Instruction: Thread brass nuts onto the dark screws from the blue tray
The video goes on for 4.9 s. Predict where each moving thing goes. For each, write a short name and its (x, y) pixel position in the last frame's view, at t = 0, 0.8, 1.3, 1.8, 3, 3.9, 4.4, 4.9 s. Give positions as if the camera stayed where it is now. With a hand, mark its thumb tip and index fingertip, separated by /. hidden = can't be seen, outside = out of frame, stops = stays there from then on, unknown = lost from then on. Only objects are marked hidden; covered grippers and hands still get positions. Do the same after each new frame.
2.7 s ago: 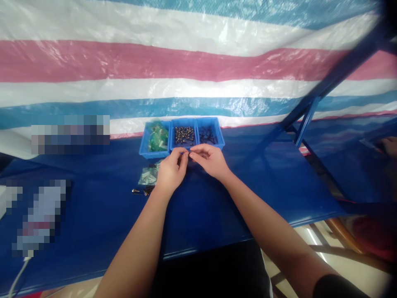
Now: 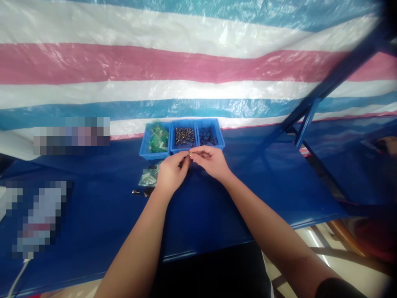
small dark screw: (189, 152) (189, 153) (184, 150) (185, 151) (174, 149) (188, 154) stops
left hand: (188, 158)/(190, 154) (188, 158)/(188, 155) (182, 154)/(182, 150) (183, 155)/(183, 151) (172, 152)/(173, 149) (186, 158)/(187, 154) stops
right hand: (191, 157)/(190, 153) (192, 157)/(191, 153) (194, 154)/(194, 153) (198, 150)/(194, 151) (192, 169)/(193, 167) (193, 160)/(191, 157) (191, 156)/(191, 154) (192, 154)/(191, 152)

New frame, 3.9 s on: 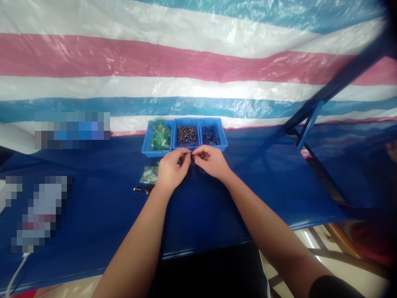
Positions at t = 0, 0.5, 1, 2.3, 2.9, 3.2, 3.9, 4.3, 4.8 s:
right hand: (195, 158)/(193, 156) (194, 154)/(193, 152) stops

